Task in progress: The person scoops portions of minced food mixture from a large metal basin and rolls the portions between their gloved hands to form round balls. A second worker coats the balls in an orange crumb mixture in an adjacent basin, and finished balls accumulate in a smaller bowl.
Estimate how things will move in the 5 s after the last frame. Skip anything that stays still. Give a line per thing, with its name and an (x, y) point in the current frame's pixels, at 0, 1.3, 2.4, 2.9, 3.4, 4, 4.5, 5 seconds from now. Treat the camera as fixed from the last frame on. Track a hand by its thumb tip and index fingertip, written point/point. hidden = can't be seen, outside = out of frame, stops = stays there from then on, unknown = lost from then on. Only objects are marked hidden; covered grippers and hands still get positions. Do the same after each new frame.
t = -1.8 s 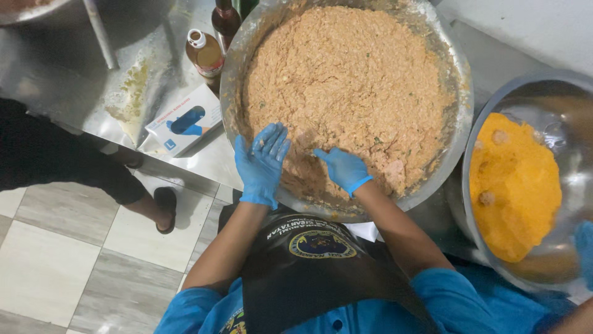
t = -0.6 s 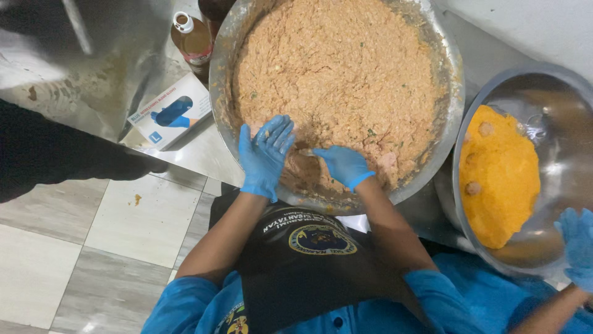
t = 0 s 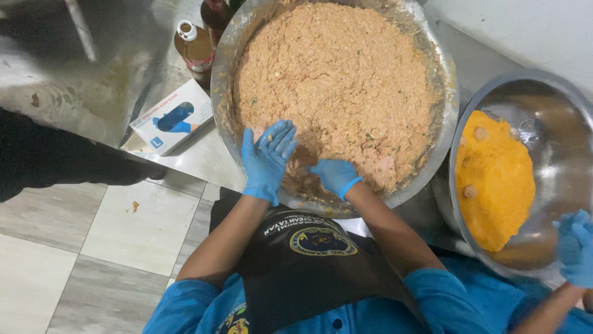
metal spoon: (307, 170) (320, 180) (329, 155) (313, 163) (362, 124) (322, 165) (319, 160) (308, 177)
minced mixture ball: hidden (316, 186) (300, 160) (301, 160) (297, 157) (311, 169) (305, 164) (302, 163)
left hand: (246, 129)/(281, 123) (241, 134)/(276, 127) (285, 137)/(310, 138) (286, 140)/(306, 136) (284, 137)/(305, 134) (294, 137)/(328, 151) (286, 137)/(318, 139) (281, 134)/(318, 135)
right hand: (323, 175)/(307, 170) (333, 187)/(318, 179) (352, 178)/(342, 160) (327, 188)/(320, 167) (368, 149)/(365, 133) (350, 178)/(329, 166) (340, 180)/(327, 165) (320, 188)/(310, 181)

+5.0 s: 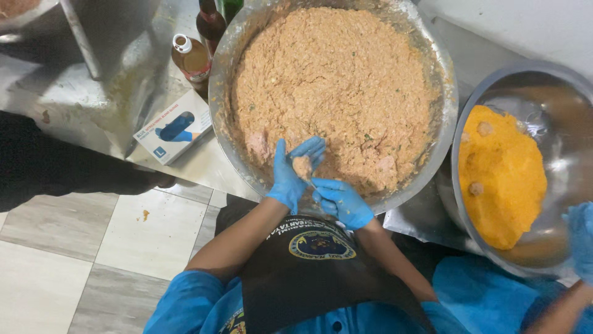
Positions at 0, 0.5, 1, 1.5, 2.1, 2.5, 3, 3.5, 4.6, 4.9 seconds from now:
metal spoon: (309, 180) (324, 166) (306, 177) (428, 168) (473, 195) (430, 152) (306, 163) hidden (341, 181) (335, 182)
minced mixture ball: (302, 166) (304, 163) (298, 163) (431, 157) (477, 187) hidden hidden hidden hidden hidden
left hand: (280, 138)/(316, 138) (282, 139)/(312, 138) (278, 138)/(310, 133) (267, 139)/(299, 137) (265, 141)/(293, 139) (260, 138)/(291, 135) (233, 144)/(268, 131) (238, 144)/(275, 131) stops
right hand: (321, 190)/(311, 184) (345, 187)/(335, 170) (315, 186)/(307, 179) (428, 182)/(424, 173) (474, 204)/(473, 194) (439, 183)/(438, 170) (325, 171)/(309, 160) (323, 183)/(309, 174) (359, 182)/(348, 177) (355, 184)/(344, 178)

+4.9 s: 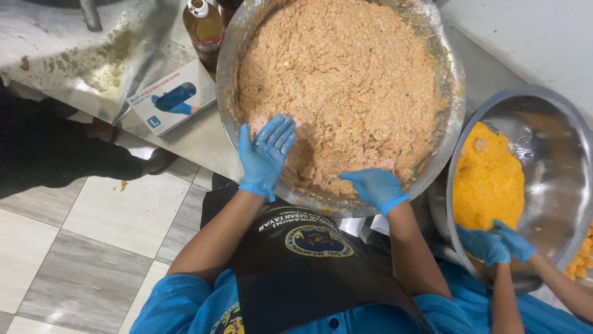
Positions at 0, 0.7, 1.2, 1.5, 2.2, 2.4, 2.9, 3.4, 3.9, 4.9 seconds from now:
metal spoon: (333, 177) (327, 174) (321, 172) (325, 181) (328, 184) (335, 178) (320, 165) (323, 164) (314, 165) (319, 158)
minced mixture ball: hidden hidden hidden hidden (319, 187) (324, 178) (305, 158) stops
left hand: (242, 125)/(281, 117) (243, 123)/(281, 117) (247, 124)/(283, 117) (249, 124)/(285, 118) (251, 123)/(287, 119) (260, 123)/(293, 121) (290, 130)/(319, 137) (292, 129)/(324, 139) (289, 127)/(321, 133) (291, 127)/(320, 133)
right hand: (352, 183)/(342, 175) (344, 178)/(328, 171) (339, 179)/(322, 170) (342, 184)/(322, 177) (335, 188)/(325, 185) (344, 181)/(334, 180) (342, 183)/(330, 166) (346, 179)/(331, 164) (325, 179)/(321, 167) (333, 180)/(326, 164)

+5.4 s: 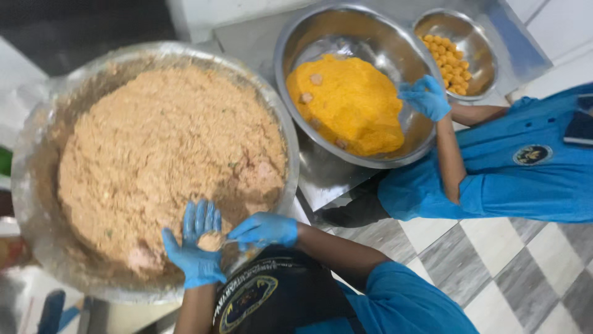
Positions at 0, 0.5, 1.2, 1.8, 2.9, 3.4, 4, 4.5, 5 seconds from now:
metal spoon: (225, 240) (356, 120) (273, 177) (186, 238) (221, 240) (230, 229) (222, 233) (232, 228) (224, 224)
minced mixture ball: (210, 241) (353, 113) (343, 123) stops
left hand: (161, 230)/(190, 204) (157, 233)/(183, 208) (101, 287)/(130, 241) (93, 312)/(115, 260) (105, 306)/(128, 256) (108, 306)/(130, 257) (114, 298)/(136, 251) stops
right hand: (242, 238)/(231, 234) (352, 123)/(348, 121) (303, 139)/(295, 128) (210, 225)/(190, 234) (230, 229)/(216, 237) (245, 216)/(227, 228) (233, 221)/(219, 228) (241, 216)/(228, 225) (244, 212)/(230, 222)

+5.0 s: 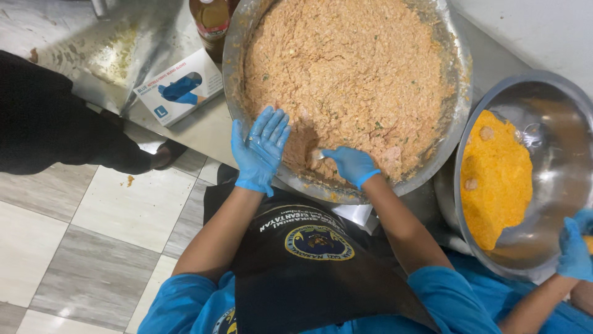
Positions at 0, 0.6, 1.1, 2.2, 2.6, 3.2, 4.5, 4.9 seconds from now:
metal spoon: (318, 154) (327, 168) (328, 159) (337, 173) (339, 142) (342, 137) (324, 155) (340, 144)
minced mixture ball: hidden hidden (320, 167) (329, 174) (332, 139) stops
left hand: (235, 120)/(272, 108) (233, 123)/(269, 110) (236, 122)/(273, 111) (244, 114)/(279, 105) (294, 106)/(328, 110) (310, 113)/(338, 116) (310, 108)/(339, 113) (303, 107)/(336, 112)
right hand: (340, 162)/(323, 157) (344, 167)/(326, 164) (344, 163)/(328, 157) (345, 173)/(333, 171) (354, 157)/(344, 141) (364, 161)/(356, 142) (336, 166)/(329, 154) (355, 164)/(351, 147)

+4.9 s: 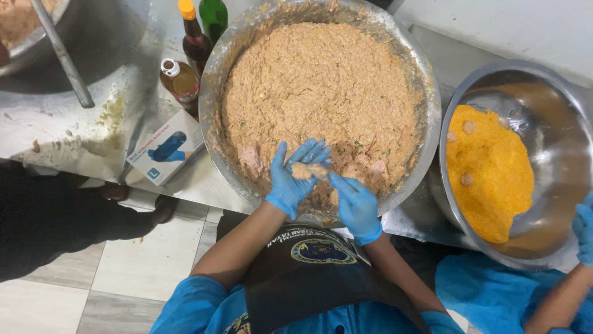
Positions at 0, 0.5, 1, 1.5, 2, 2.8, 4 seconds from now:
metal spoon: (322, 172) (319, 183) (321, 174) (307, 191) (383, 175) (502, 127) (309, 158)
minced mixture ball: (302, 171) (308, 177) (307, 175) (308, 181) (397, 166) (514, 122) (482, 129)
left hand: (282, 143)/(314, 140) (289, 145)/(318, 145) (285, 142)/(318, 141) (289, 146)/(314, 150) (296, 150)/(317, 156) (283, 160)/(297, 160) (232, 144)/(266, 135)
right hand: (340, 188)/(332, 172) (330, 194)/(323, 184) (340, 193)/(332, 178) (321, 199)/(313, 193) (393, 193)/(381, 179) (505, 127)/(510, 120) (327, 168)/(315, 156)

